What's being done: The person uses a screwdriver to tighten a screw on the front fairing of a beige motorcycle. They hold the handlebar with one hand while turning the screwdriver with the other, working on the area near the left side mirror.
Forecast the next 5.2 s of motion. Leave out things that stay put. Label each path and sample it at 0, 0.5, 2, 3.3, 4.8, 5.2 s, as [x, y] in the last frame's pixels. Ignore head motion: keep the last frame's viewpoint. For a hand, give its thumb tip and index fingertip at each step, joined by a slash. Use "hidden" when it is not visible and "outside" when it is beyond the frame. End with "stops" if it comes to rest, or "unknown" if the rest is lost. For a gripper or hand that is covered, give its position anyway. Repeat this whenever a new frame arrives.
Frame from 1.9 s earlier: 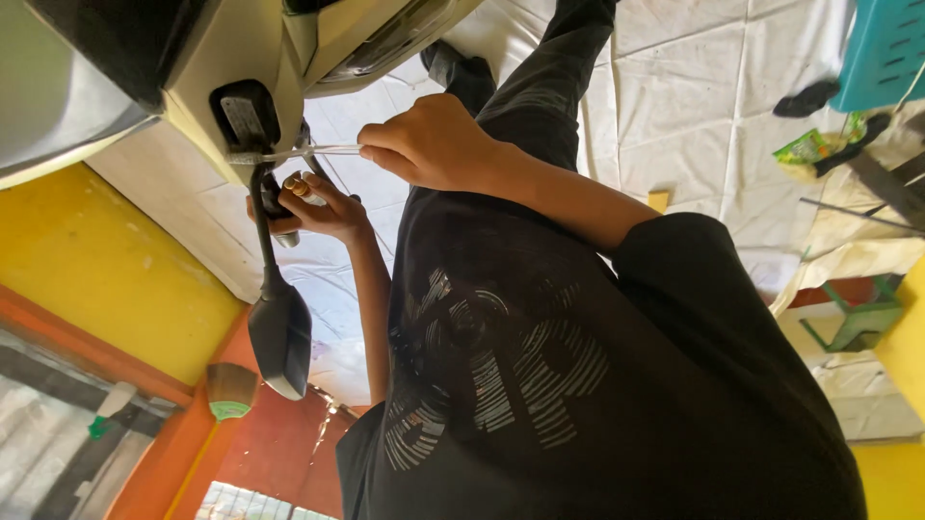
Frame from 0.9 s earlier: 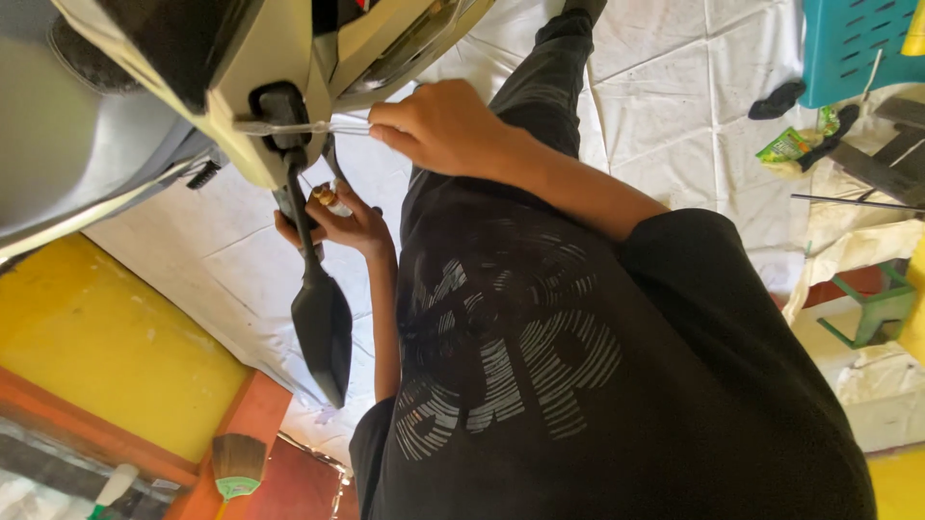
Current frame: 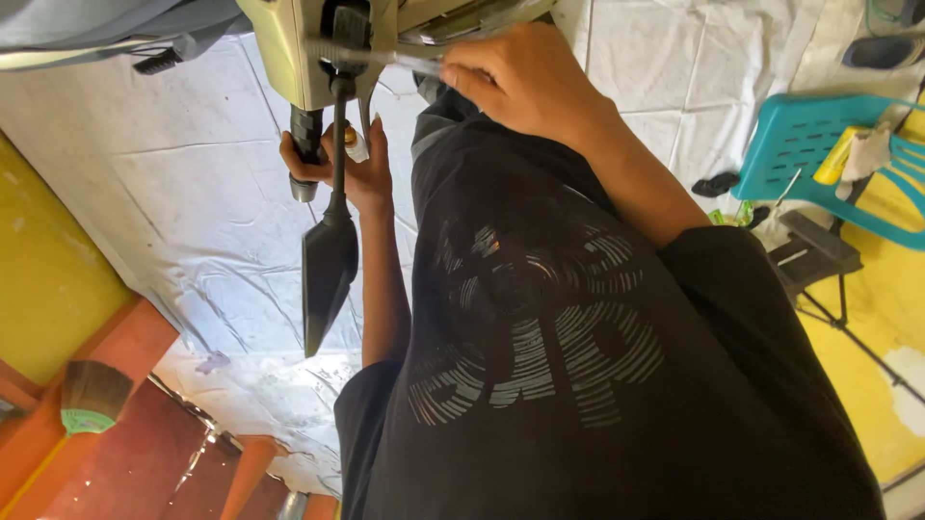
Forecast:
clear plastic toothbrush: [393, 59] [402, 71] [464, 48] [433, 79] [379, 22] [371, 54]
small clear spray bottle with gold top: [353, 144] [351, 140] [359, 104] [330, 96] [330, 121] hidden
left hand: [377, 112]/[351, 132] [371, 117]/[350, 132] [382, 86]/[355, 92] [362, 78]/[336, 89] [341, 85]/[252, 107] [344, 90]/[252, 112]
right hand: [448, 61]/[450, 67] [450, 76]/[456, 82] [473, 74]/[470, 84] [449, 83]/[436, 88] [437, 55]/[430, 62] [428, 65]/[426, 65]

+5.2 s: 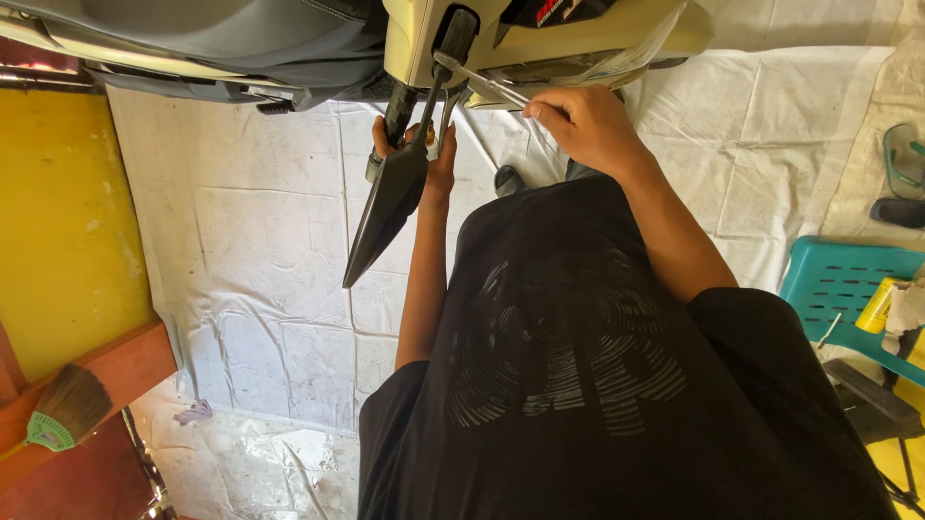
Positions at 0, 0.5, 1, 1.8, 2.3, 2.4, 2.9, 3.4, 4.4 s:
clear plastic toothbrush: [493, 87] [495, 85] [507, 71] [510, 53] [512, 46] [497, 70] [510, 45] [532, 43] [501, 54]
left hand: [448, 127]/[376, 119] [448, 126]/[377, 118] [446, 123]/[388, 114] [447, 122]/[377, 116] [448, 121]/[380, 112] [448, 119]/[377, 112] [450, 121]/[376, 108] [450, 123]/[389, 113] [452, 125]/[405, 118]
right hand: [534, 102]/[530, 106] [535, 98]/[529, 106] [539, 96]/[535, 97] [541, 83]/[536, 87] [538, 82]/[535, 78] [538, 90]/[531, 87] [541, 80]/[535, 79] [554, 80]/[545, 78] [527, 85]/[523, 90]

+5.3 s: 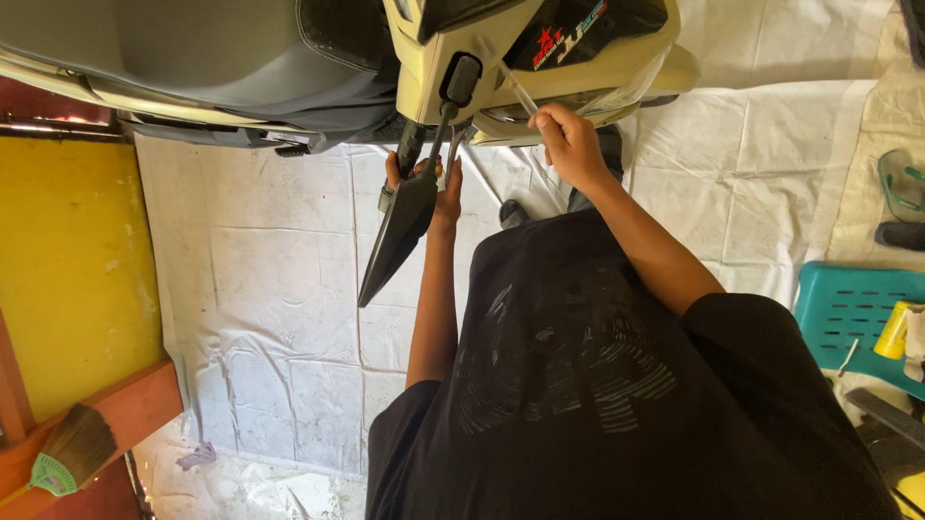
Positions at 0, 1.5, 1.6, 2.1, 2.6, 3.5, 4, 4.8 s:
clear plastic toothbrush: [520, 92] [525, 106] [532, 92] [519, 107] [507, 122] [506, 91] [498, 110] [495, 112]
left hand: [466, 168]/[398, 154] [463, 157]/[399, 149] [467, 161]/[413, 155] [466, 157]/[421, 136] [468, 156]/[423, 144] [454, 159]/[388, 152] [452, 156]/[387, 150] [472, 154]/[401, 142]

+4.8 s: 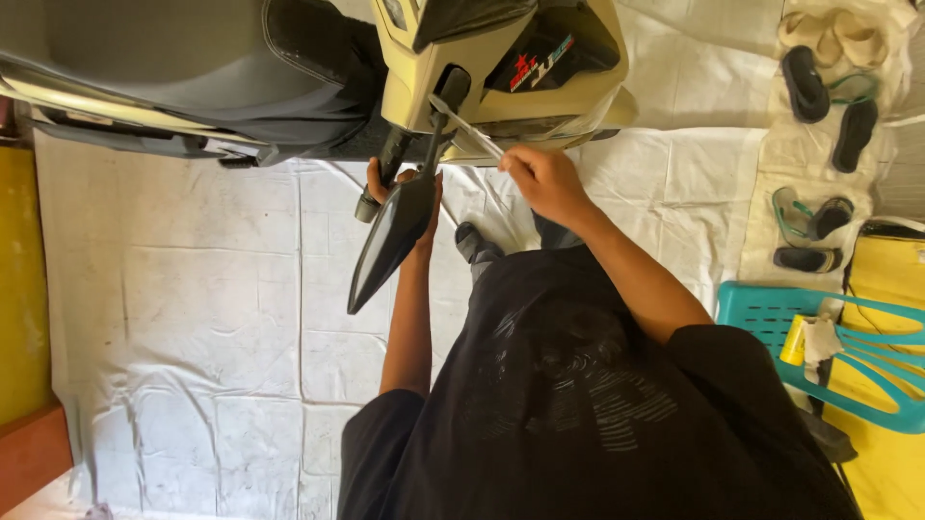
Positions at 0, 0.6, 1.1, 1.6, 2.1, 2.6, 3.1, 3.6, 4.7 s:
clear plastic toothbrush: [478, 136] [683, 120] outside outside outside outside outside outside outside
small clear spray bottle with gold top: hidden [485, 232] [859, 13] outside outside outside outside outside outside
left hand: [449, 173]/[379, 153] [498, 206]/[490, 218] outside outside outside outside outside outside outside
right hand: [509, 159]/[508, 168] [702, 152]/[686, 161] outside/[915, 61] outside outside outside outside outside outside

